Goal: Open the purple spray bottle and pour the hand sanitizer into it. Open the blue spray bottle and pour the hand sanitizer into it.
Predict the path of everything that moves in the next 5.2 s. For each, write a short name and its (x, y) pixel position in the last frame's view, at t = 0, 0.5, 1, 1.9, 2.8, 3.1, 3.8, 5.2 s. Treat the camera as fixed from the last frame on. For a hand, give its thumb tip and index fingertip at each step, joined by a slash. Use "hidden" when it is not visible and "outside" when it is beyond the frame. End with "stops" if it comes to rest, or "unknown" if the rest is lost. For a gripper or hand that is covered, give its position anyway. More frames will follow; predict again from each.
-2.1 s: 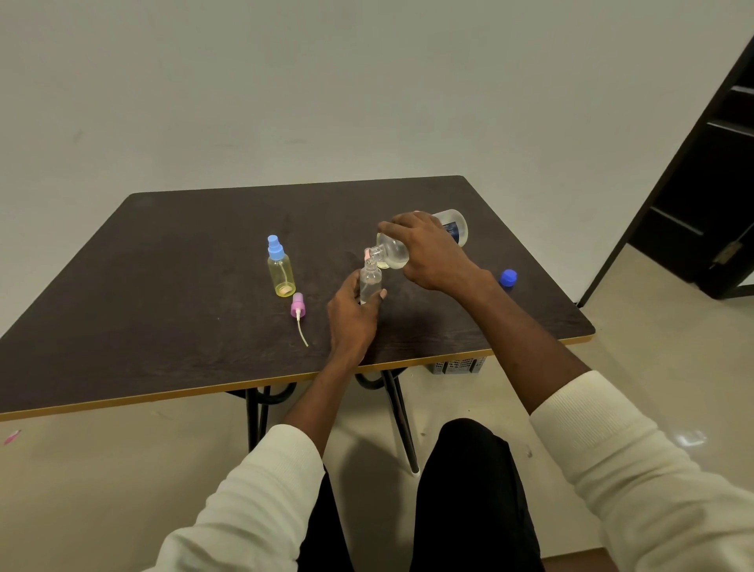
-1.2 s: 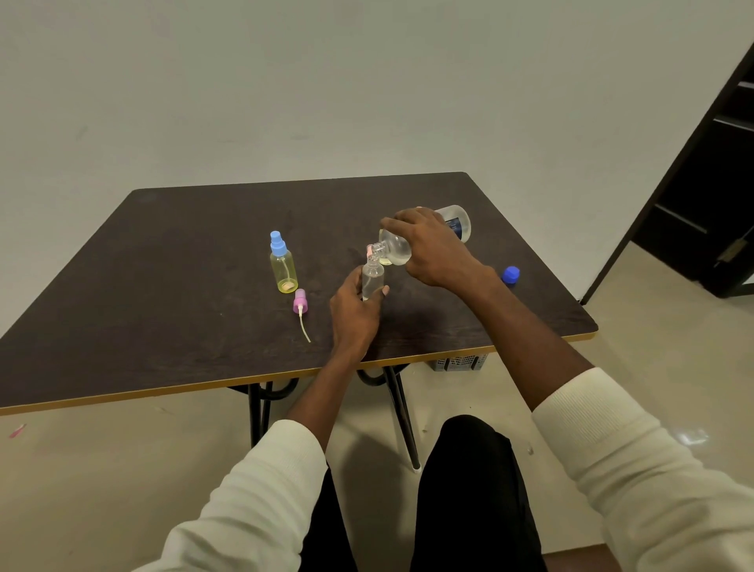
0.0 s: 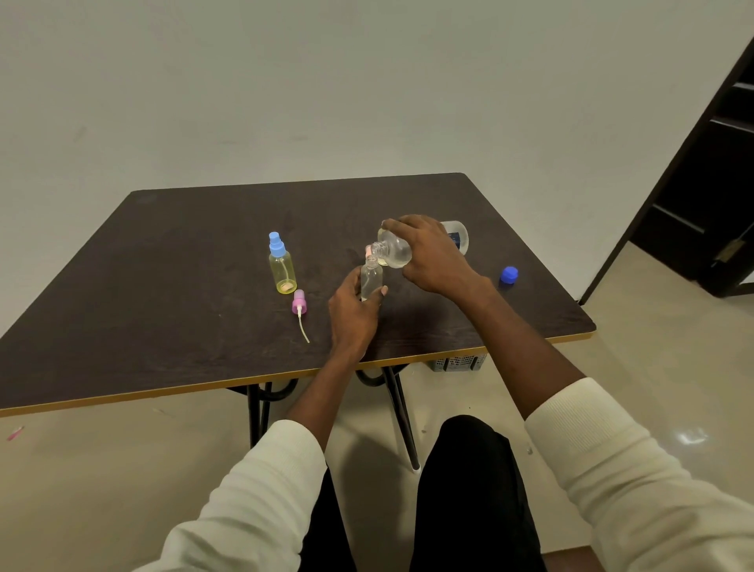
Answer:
large clear bottle with blue label: (424, 243) (428, 258) stops
small clear bottle: (371, 280) (371, 279) (371, 279) (370, 280) (347, 253) (344, 245) stops
purple spray pump: (299, 305) (299, 305) (299, 305) (302, 300) (327, 259) stops
small yellow bottle: (283, 272) (283, 272) (283, 272) (283, 272) (283, 272) (283, 272) (283, 272) (298, 294)
light blue spray pump: (277, 244) (277, 244) (277, 244) (277, 244) (277, 244) (277, 244) (277, 244) (290, 264)
left hand: (385, 285)/(377, 269) (384, 286)/(368, 268) (388, 288)/(358, 266) (304, 290)/(298, 310) (327, 250)/(325, 275) (328, 246)/(324, 270) (323, 251)/(312, 256) (287, 276)/(278, 257)
right hand: (400, 265)/(387, 220) (412, 261)/(436, 228) (414, 253)/(464, 224) (356, 293)/(372, 277) (346, 258)/(353, 261) (347, 256)/(355, 263) (362, 264)/(360, 267) (285, 303)/(288, 293)

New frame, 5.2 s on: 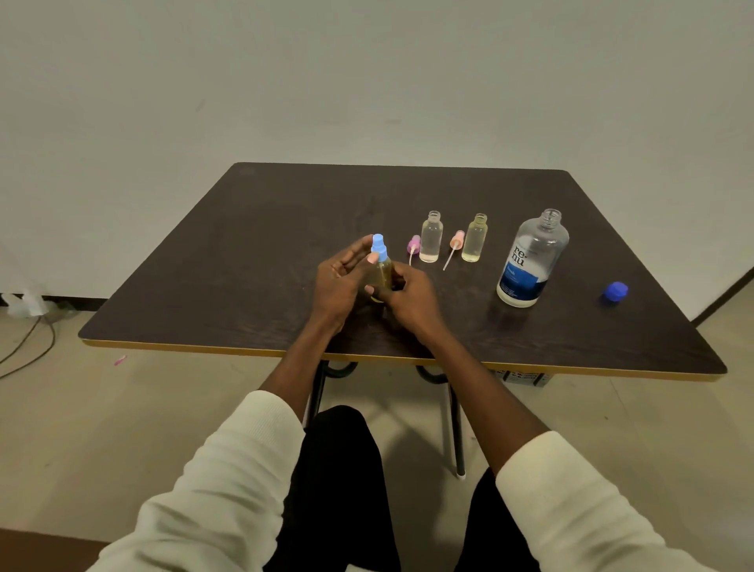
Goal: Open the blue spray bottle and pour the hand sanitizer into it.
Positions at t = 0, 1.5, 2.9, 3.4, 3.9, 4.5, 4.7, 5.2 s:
small yellow bottle: (382, 278) (420, 288) stops
light blue spray pump: (378, 248) (418, 253) (356, 245) (348, 244) (343, 245) stops
left hand: (374, 260)/(367, 238) (428, 267)/(413, 245) (356, 246)/(349, 249) (363, 245)/(345, 245) (358, 248)/(340, 243) (351, 251)/(328, 240) (353, 248)/(330, 238) (374, 249)/(372, 240)
right hand: (368, 286)/(371, 276) (405, 297)/(414, 274) (399, 293)/(412, 278) (399, 294)/(413, 278) (399, 297)/(414, 279) (398, 298)/(414, 278) (398, 299)/(414, 278) (412, 273)/(438, 261)

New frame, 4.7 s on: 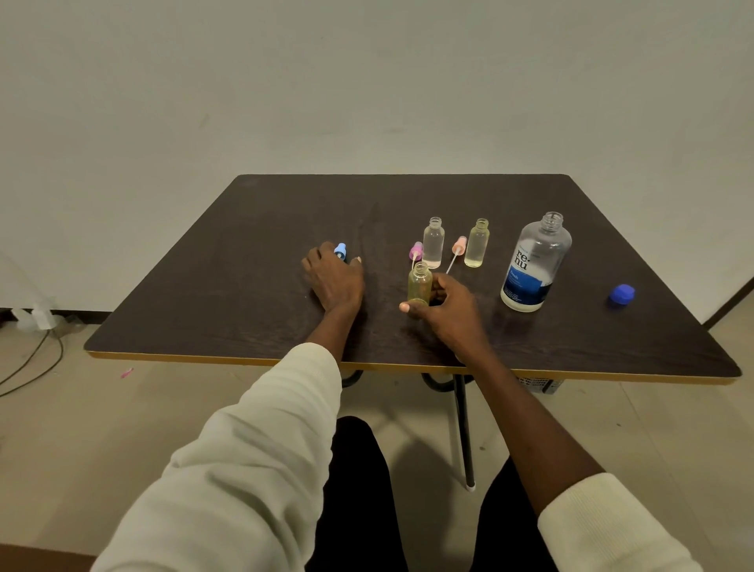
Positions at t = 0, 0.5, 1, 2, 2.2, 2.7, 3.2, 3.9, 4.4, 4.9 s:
large clear bottle with blue label: (535, 264) (535, 264) (535, 264) (504, 263) (502, 262) (502, 259) (503, 256) (501, 253) stops
small yellow bottle: (419, 288) (420, 291) (428, 289) (439, 287) stops
left hand: (355, 255)/(333, 246) (376, 255)/(375, 246) (448, 296)/(430, 267) (452, 295)/(438, 265) (454, 295)/(440, 268) (456, 295)/(434, 277) stops
right hand: (401, 305)/(417, 284) (415, 279)/(441, 266) (518, 258)/(587, 246) (463, 283)/(477, 238) (460, 283)/(473, 235) (463, 281)/(471, 231) (467, 280)/(468, 233) (466, 278)/(467, 230) stops

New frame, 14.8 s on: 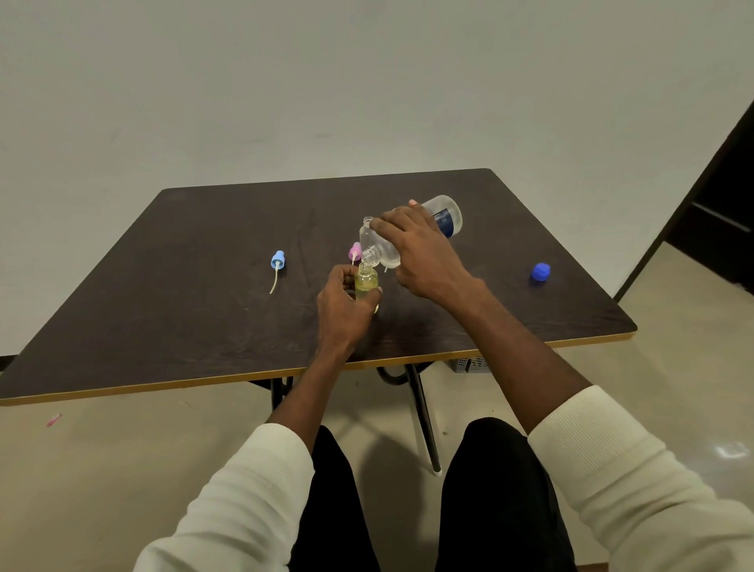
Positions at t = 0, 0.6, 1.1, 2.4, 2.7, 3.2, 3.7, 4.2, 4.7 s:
large clear bottle with blue label: (416, 231) (416, 231) (416, 230) (414, 230) (413, 229) (414, 230) (415, 230) (415, 232) (414, 247)

